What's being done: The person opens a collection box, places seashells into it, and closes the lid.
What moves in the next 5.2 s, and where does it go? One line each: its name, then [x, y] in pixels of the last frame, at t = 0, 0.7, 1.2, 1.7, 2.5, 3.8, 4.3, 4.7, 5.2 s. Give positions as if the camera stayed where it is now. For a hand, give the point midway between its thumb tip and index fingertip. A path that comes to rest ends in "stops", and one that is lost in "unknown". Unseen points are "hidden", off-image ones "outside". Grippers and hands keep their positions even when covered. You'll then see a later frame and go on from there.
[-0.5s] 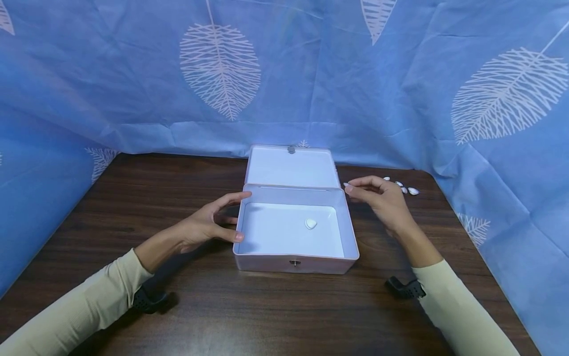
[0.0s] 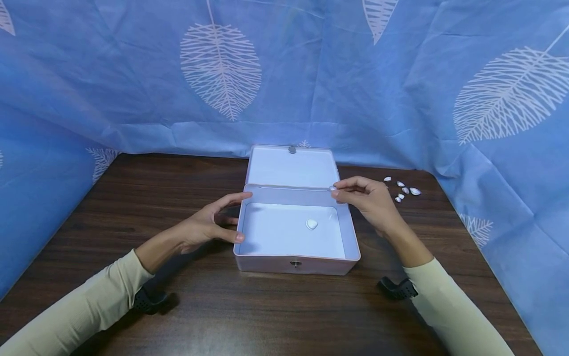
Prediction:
small purplish seashell: [333, 189] [295, 221] [260, 216] stops
right hand: [341, 190] [327, 194] [342, 193] [369, 194] [395, 195] [408, 201] [404, 201] stops

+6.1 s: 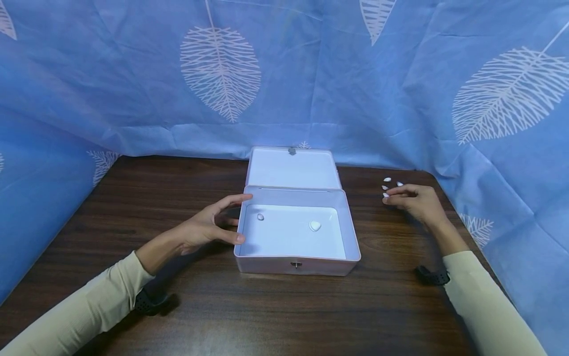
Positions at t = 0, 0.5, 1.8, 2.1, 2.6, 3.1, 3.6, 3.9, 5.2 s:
small round white seashell: [386, 195] [377, 195] [345, 195] [335, 197] [327, 201] [302, 247] stops
right hand: [392, 195] [382, 195] [351, 197] [343, 200] [334, 204] [334, 204] [345, 201] [351, 201] [386, 197]

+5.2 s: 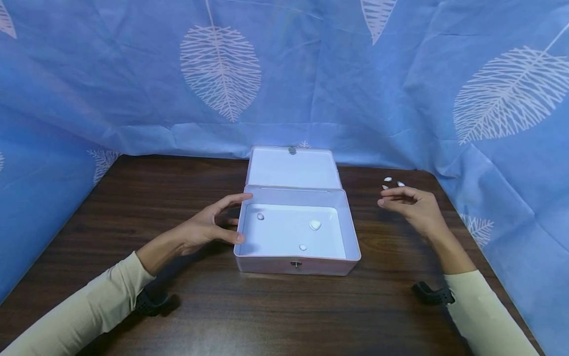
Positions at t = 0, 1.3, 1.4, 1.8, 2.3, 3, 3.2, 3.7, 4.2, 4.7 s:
small white seashell: [400, 193] [400, 193] [400, 193] [400, 193] [399, 194] [398, 192] [395, 192] [388, 190] [374, 191] [366, 191]
right hand: [387, 197] [408, 194] [407, 194] [407, 194] [406, 195] [404, 193] [402, 193] [394, 191] [381, 193] [372, 193]

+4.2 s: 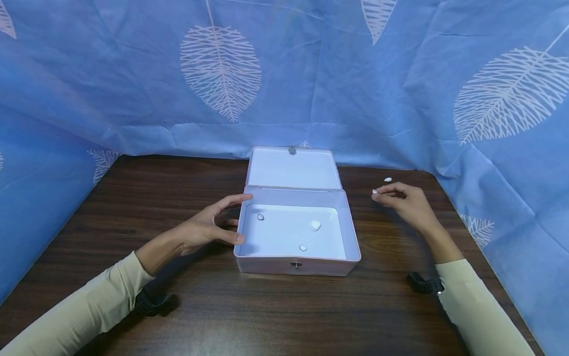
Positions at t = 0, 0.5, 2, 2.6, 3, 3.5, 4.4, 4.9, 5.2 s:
small white seashell: [374, 192] [366, 191] [331, 196] [311, 225] [290, 234] stops
right hand: [381, 193] [372, 193] [338, 198] [332, 201] [338, 199] [353, 199] [390, 194] [410, 192] [417, 194]

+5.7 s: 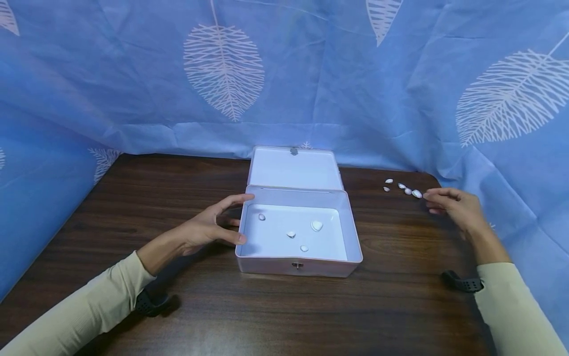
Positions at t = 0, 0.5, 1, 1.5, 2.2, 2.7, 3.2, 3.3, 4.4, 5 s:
large white seashell: [417, 194] [417, 194] [417, 194] [417, 193] [422, 190] [423, 190] [422, 191] [421, 190] [395, 191] [373, 194]
right hand: [432, 194] [431, 193] [428, 195] [422, 196] [427, 192] [427, 191] [425, 191] [424, 191] [402, 193] [380, 196]

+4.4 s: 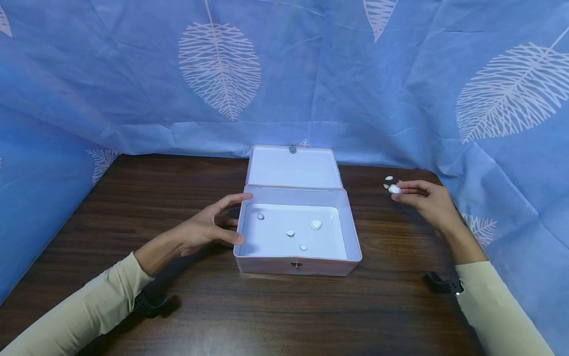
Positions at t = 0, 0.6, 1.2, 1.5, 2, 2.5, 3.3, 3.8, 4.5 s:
large white seashell: [394, 189] [371, 192] [355, 192] [348, 190] [329, 195] [318, 212] [295, 227] stops
right hand: [402, 190] [379, 193] [362, 194] [354, 192] [336, 198] [328, 204] [363, 191] [388, 186] [397, 186]

